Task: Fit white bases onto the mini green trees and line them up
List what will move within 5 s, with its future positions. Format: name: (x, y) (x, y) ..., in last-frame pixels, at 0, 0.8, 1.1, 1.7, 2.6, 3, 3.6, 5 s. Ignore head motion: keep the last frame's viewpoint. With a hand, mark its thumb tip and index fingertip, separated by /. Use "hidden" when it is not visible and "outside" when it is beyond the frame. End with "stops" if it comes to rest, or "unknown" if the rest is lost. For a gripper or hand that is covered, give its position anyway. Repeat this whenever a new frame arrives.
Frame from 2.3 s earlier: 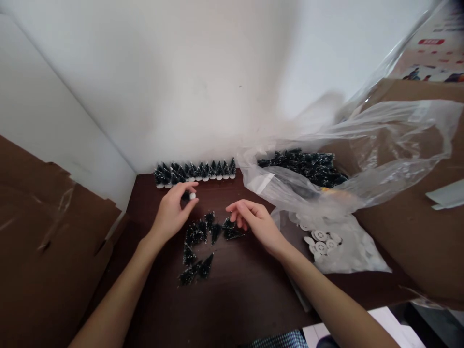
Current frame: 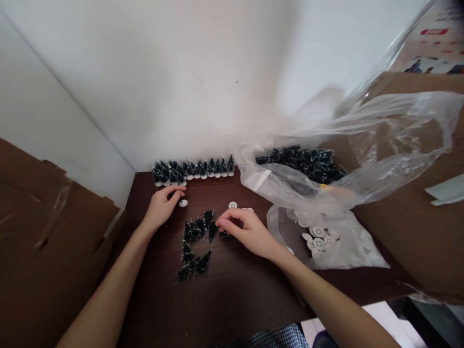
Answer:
mini green tree with white base: (179, 199) (179, 199) (179, 200) (181, 198) (184, 194) (189, 191) (190, 184) (189, 179)
left hand: (181, 191)/(185, 189) (181, 190)/(184, 187) (182, 190)/(182, 184) (188, 196)/(190, 184) (184, 198)/(179, 173) (187, 197)/(183, 196) (190, 202)/(191, 192) (192, 195)/(189, 186)
right hand: (218, 220)/(218, 230) (217, 223)/(217, 233) (217, 225)/(217, 233) (216, 234)/(213, 239) (219, 225)/(217, 232) (220, 226)/(217, 233) (219, 229)/(217, 236) (218, 233)/(215, 237)

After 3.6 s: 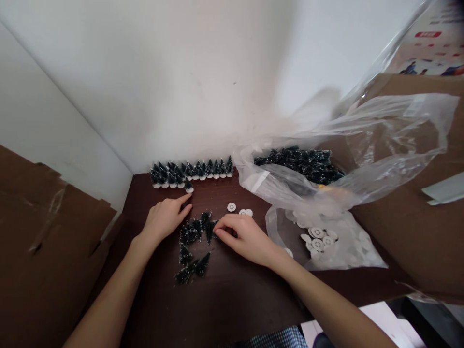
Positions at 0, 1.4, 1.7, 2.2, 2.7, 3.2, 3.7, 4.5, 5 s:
left hand: (189, 204)/(190, 194) (191, 197)/(187, 187) (190, 197)/(188, 187) (193, 195)/(190, 184) (194, 196)/(191, 184) (196, 196)/(191, 185) (194, 195)/(190, 186) (194, 195)/(189, 185) (193, 196)/(193, 193)
right hand: (218, 231)/(215, 238) (216, 235)/(214, 239) (216, 234)/(213, 239) (216, 235)/(214, 240) (216, 236)/(213, 241) (215, 235)/(213, 241) (217, 233)/(214, 238) (219, 229)/(216, 234) (235, 210)/(228, 204)

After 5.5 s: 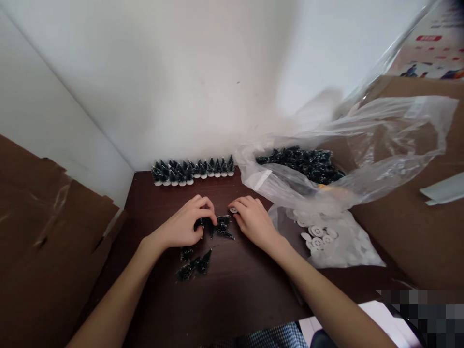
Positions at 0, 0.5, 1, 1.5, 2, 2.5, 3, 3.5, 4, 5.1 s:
mini green tree: (210, 226) (206, 220) (206, 207) (217, 199) (219, 201) (221, 203) (222, 204) (224, 206) (221, 205) (205, 207)
round white base: (233, 209) (230, 209) (224, 218) (230, 203) (232, 202) (233, 202) (232, 203) (233, 203) (231, 204) (215, 205)
left hand: (195, 228)/(213, 229) (208, 222)/(215, 224) (210, 207)/(214, 203) (214, 201)/(210, 197) (217, 205)/(213, 204) (218, 207)/(215, 206) (219, 208)/(217, 208) (218, 212)/(220, 209) (215, 207)/(217, 202) (218, 207)/(220, 201)
right hand: (236, 212)/(229, 210) (230, 212)/(227, 210) (225, 223)/(223, 221) (230, 205)/(228, 199) (232, 199)/(231, 200) (232, 198)/(232, 200) (232, 199)/(232, 201) (232, 201)/(231, 200) (230, 205)/(229, 201) (223, 214)/(219, 211)

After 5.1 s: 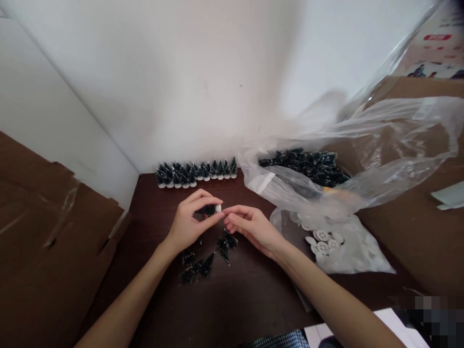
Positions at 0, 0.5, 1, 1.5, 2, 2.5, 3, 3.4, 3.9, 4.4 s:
mini green tree: (208, 210) (176, 204) (184, 202) (194, 195) (199, 192) (204, 189) (204, 186) (203, 184) (202, 180) (200, 179)
round white base: (218, 208) (182, 204) (191, 204) (201, 197) (201, 197) (206, 195) (205, 191) (203, 188) (203, 185) (201, 183)
left hand: (221, 210)/(223, 204) (183, 205)/(184, 202) (194, 204)/(189, 186) (202, 197)/(200, 191) (195, 197)/(196, 191) (195, 199)/(204, 198) (198, 199)/(205, 192) (202, 200)/(204, 191) (202, 199)/(203, 188) (206, 198)/(202, 184)
right hand: (226, 216)/(222, 214) (229, 210)/(224, 218) (225, 217)/(221, 222) (223, 220)/(221, 225) (223, 221)/(222, 225) (222, 223)/(220, 227) (220, 226)/(217, 230) (220, 229)/(217, 232) (218, 232)/(216, 236) (217, 232)/(215, 235)

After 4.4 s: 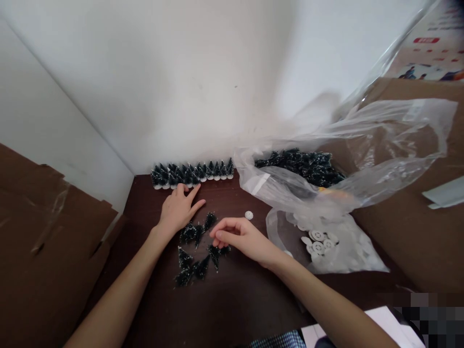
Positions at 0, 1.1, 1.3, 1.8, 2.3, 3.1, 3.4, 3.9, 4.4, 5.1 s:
round white base: (249, 215) (249, 215) (249, 215) hidden hidden (240, 219) (239, 220) (239, 220) (237, 220) (232, 224)
left hand: (203, 199)/(198, 185) (202, 199)/(197, 185) (202, 198)/(197, 185) (196, 195)/(198, 197) (216, 232)/(216, 218) (213, 224)/(214, 216) stops
right hand: (212, 234)/(210, 237) (212, 236)/(210, 239) (212, 235)/(210, 239) (243, 221)/(233, 215) (249, 222)/(237, 218) (248, 221)/(235, 216) (245, 221)/(233, 217) (243, 220)/(234, 215) (241, 221)/(230, 220) (235, 228)/(227, 223)

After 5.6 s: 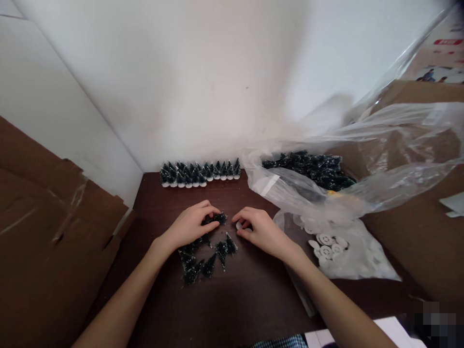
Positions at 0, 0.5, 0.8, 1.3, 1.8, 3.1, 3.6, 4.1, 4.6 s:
mini green tree: (219, 218) (218, 214) (218, 204) (224, 208) stops
round white base: (239, 225) (235, 218) (235, 212) stops
left hand: (220, 221)/(221, 216) (217, 216)/(218, 214) (214, 207)/(217, 202) (219, 209)/(227, 205) (218, 208)/(226, 204) (218, 207)/(228, 205) stops
right hand: (241, 231)/(232, 225) (236, 222)/(232, 215) (233, 217)/(233, 206) (239, 207)/(234, 205) stops

